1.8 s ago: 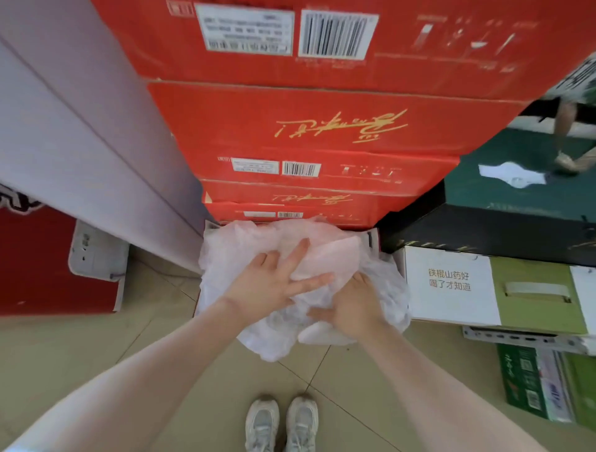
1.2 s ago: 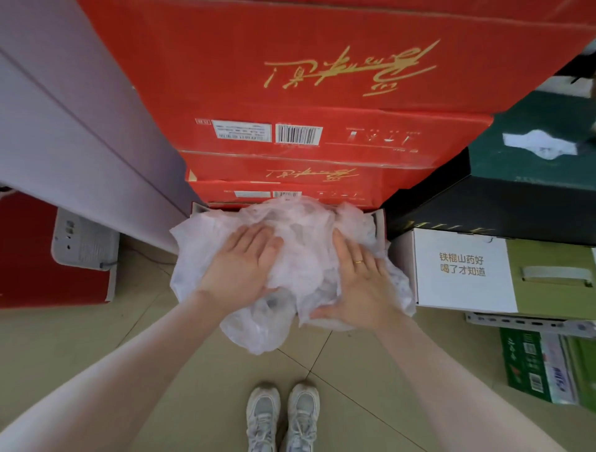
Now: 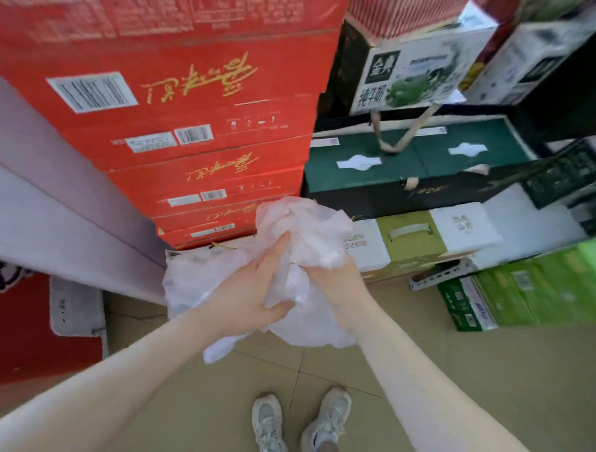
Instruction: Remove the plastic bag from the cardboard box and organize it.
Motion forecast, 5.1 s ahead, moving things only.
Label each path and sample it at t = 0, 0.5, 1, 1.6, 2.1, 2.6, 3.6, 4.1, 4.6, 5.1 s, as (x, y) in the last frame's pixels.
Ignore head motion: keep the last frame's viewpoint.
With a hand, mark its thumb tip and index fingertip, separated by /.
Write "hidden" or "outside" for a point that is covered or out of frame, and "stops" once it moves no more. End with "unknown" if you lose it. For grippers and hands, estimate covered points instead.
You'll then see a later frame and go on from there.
crumpled bunch of white plastic bags: (284, 270) (280, 295) (260, 284) (396, 300) outside outside outside outside outside outside
left hand: (296, 299)/(287, 225) (240, 312)/(211, 277) (217, 292)/(217, 293) (375, 309)/(381, 244) outside outside outside outside outside outside

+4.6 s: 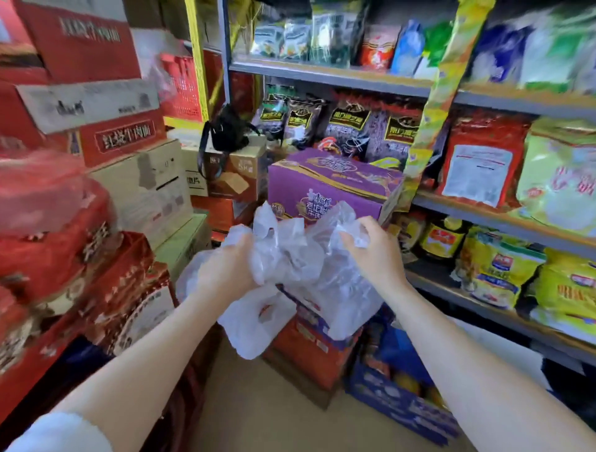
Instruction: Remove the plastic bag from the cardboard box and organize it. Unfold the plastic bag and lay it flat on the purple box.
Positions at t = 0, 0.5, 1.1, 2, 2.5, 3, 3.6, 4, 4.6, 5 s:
crumpled bunch of white plastic bags: (265, 275) (273, 145) (317, 129) (321, 145) (330, 148) (328, 143) stops
translucent white plastic bag: (346, 275) (319, 151) (351, 126) (359, 154) (357, 143) (347, 136) (342, 164) (335, 160) (336, 167) (330, 176)
left hand: (261, 281)/(252, 251) (266, 139)/(262, 119) (312, 127)/(311, 112) (319, 145)/(313, 140) (326, 158)/(331, 146) (325, 131)/(332, 123) (323, 134)/(319, 137) (322, 127)/(324, 132) (318, 134)/(315, 134) (307, 142)/(304, 141)
right hand: (341, 231)/(353, 232) (323, 119)/(328, 125) (352, 109)/(359, 101) (336, 154)/(331, 142) (352, 122)/(353, 119) (346, 114)/(356, 120) (354, 139)/(362, 154) (329, 130)/(336, 120) (356, 131)/(348, 132) (351, 143)/(346, 150)

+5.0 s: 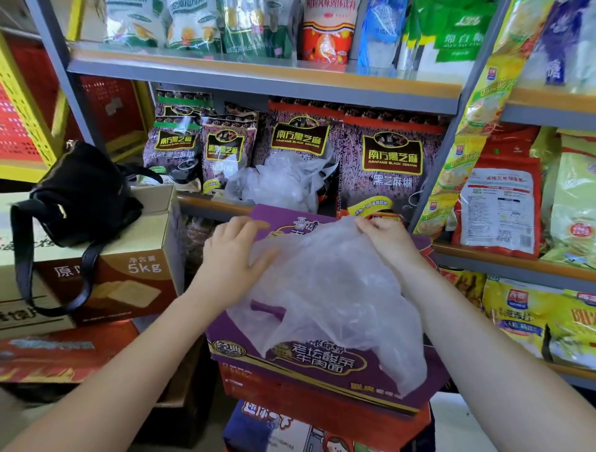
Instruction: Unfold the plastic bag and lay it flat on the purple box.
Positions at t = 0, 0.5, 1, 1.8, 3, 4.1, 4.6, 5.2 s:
translucent white plastic bag: (331, 291) (342, 267) (332, 285) (317, 304) outside (369, 379) (358, 406) (283, 395)
left hand: (279, 247)/(265, 230) (288, 269)/(278, 271) (313, 221)/(301, 203) (284, 277)/(246, 235) (411, 418)/(388, 386) (275, 368)/(282, 354) (351, 341)/(326, 340) (237, 291)/(252, 305)
right hand: (356, 218)/(354, 236) (369, 206)/(364, 204) (359, 187)/(358, 191) (384, 239)/(378, 244) (403, 377)/(392, 370) (441, 317)/(447, 306) (381, 348)/(388, 310) (363, 378)/(374, 388)

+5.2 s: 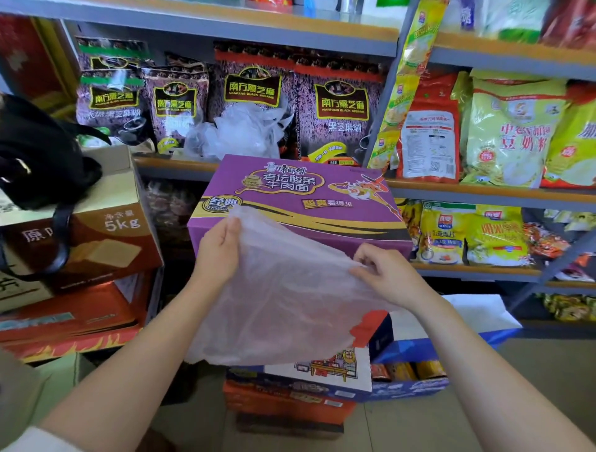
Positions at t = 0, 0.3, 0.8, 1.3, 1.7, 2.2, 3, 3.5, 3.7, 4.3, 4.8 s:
translucent white plastic bag: (284, 298) (308, 316) (313, 329) (390, 324) (363, 342) (349, 342) (359, 322) (336, 311) (332, 292) (341, 169) (316, 168)
left hand: (236, 217)/(249, 229) (325, 274)/(320, 252) (333, 293)/(304, 294) (376, 291)/(366, 286) (369, 296)/(364, 300) (332, 316)/(320, 319) (334, 292)/(314, 287) (321, 265)/(318, 243) (300, 223)/(295, 219) (285, 159)/(286, 162) (261, 175)/(266, 182)
right hand: (346, 268)/(356, 270) (333, 265)/(341, 264) (395, 285)/(392, 284) (392, 271)/(399, 258) (409, 263)/(411, 271) (409, 270)/(399, 265) (384, 277)/(390, 284) (340, 261)/(348, 270) (351, 236)/(374, 249) (322, 115)/(317, 101) (281, 197)/(274, 189)

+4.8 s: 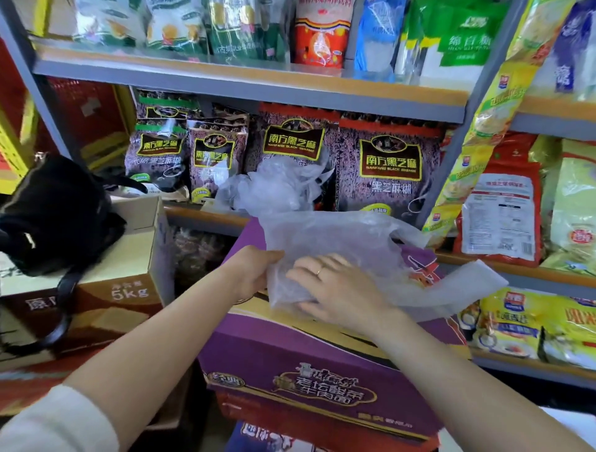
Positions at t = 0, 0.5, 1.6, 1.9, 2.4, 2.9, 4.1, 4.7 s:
translucent white plastic bag: (349, 256) (343, 268) (333, 269) (341, 269) (305, 261) (313, 261) (321, 271) (297, 278)
left hand: (283, 254)/(289, 261) (286, 219)/(288, 233) (275, 326)/(280, 265) (283, 301)/(288, 286) (238, 305)/(256, 277) (263, 302)/(277, 284) (321, 359)/(299, 298) (220, 334)/(227, 318)
right hand: (299, 301)/(293, 282) (315, 313)/(298, 283) (307, 316)/(307, 301) (320, 305)/(325, 301) (350, 307)/(344, 299) (396, 322)/(388, 298) (328, 334)/(320, 291) (319, 301)/(324, 271)

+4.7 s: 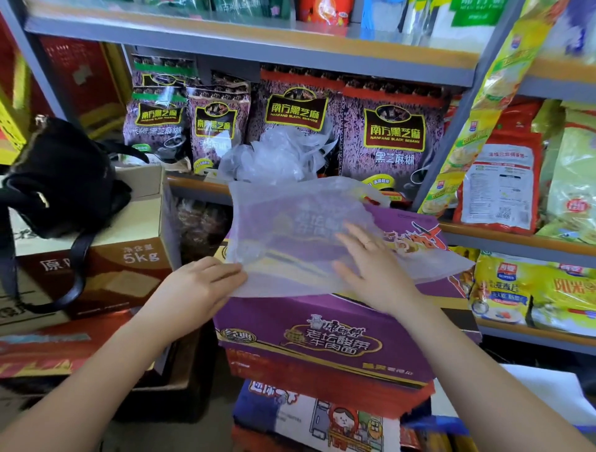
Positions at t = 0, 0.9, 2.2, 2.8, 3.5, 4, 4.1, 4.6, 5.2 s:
translucent white plastic bag: (307, 238) (346, 249) (350, 207) (348, 297) (337, 293) (335, 292) (334, 294) (335, 290) (323, 288)
left hand: (236, 289)/(240, 277) (294, 284)/(295, 288) (316, 154)/(337, 159) (288, 217)/(281, 209) (275, 222)/(264, 218) (258, 231)/(233, 225) (251, 227)/(223, 223) (275, 223)/(265, 222) (254, 221)/(227, 221)
right hand: (329, 258)/(333, 233) (321, 284)/(324, 275) (428, 194)/(417, 196) (384, 221)/(381, 227) (323, 222)/(330, 225) (333, 225)/(333, 229) (333, 225)/(332, 231) (286, 234)/(294, 228) (305, 222)/(311, 231)

